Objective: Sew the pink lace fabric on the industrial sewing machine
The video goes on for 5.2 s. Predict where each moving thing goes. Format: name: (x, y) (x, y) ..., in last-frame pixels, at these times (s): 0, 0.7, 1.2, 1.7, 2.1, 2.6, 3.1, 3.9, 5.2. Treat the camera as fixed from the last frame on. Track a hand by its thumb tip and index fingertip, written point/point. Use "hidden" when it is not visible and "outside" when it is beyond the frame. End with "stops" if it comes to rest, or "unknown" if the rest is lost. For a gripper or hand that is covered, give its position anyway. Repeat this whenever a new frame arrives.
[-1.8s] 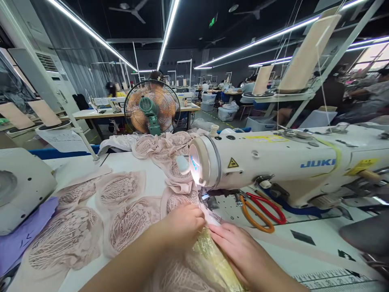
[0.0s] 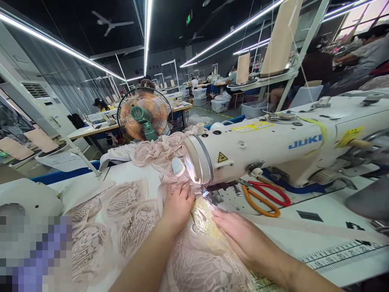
pink lace fabric piece: (190, 235) (188, 226) (189, 225) (190, 222) (191, 221) (190, 222) (190, 222) (189, 218) (190, 203)
left hand: (190, 203)/(196, 196) (189, 199)/(192, 207) (191, 215)/(198, 201) (208, 221)/(205, 213) (213, 221)/(204, 214) (215, 221)/(206, 211) (213, 215)/(207, 209) (210, 211)/(204, 203) (190, 231)/(186, 194)
right hand: (227, 230)/(212, 222) (223, 254)/(209, 227) (221, 233)/(234, 252) (224, 232)/(216, 230) (223, 233)/(212, 229) (225, 235)/(214, 235) (225, 228)/(216, 229) (223, 221)/(212, 211) (227, 223)/(212, 210)

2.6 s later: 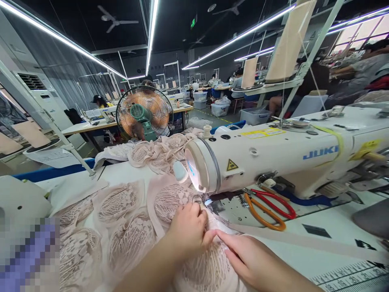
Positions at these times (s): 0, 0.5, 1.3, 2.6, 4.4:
pink lace fabric piece: (188, 231) (188, 231) (187, 227) (188, 210) (184, 195)
left hand: (216, 232)/(205, 219) (214, 225)/(206, 217) (210, 221)/(203, 211) (188, 242)/(184, 200) unknown
right hand: (226, 248)/(214, 247) (226, 241)/(216, 241) (224, 232)/(211, 220) (228, 234)/(212, 219) (254, 270)/(241, 272)

